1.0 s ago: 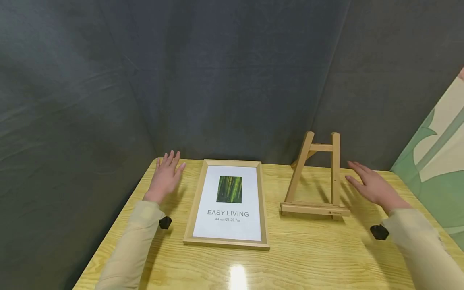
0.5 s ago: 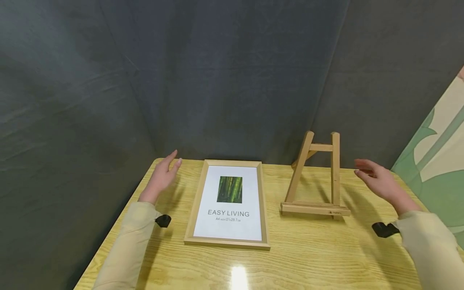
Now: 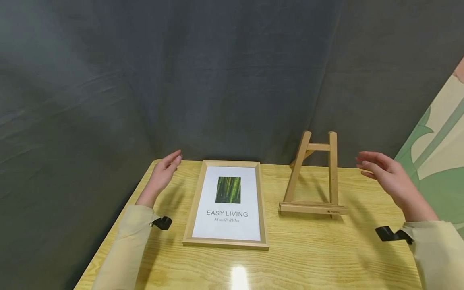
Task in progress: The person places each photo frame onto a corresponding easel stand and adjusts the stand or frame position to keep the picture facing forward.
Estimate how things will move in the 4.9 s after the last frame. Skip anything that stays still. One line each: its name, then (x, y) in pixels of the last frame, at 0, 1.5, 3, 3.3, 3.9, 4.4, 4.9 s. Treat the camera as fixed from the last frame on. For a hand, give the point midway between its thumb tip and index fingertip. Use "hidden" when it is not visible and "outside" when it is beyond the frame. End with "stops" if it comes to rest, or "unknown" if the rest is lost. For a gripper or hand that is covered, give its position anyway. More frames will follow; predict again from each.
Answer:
left hand: (185, 154) (198, 179) (198, 197) (198, 196) (197, 195) stops
right hand: (365, 159) (281, 186) (265, 195) (265, 195) (271, 193) (267, 197) (264, 202)

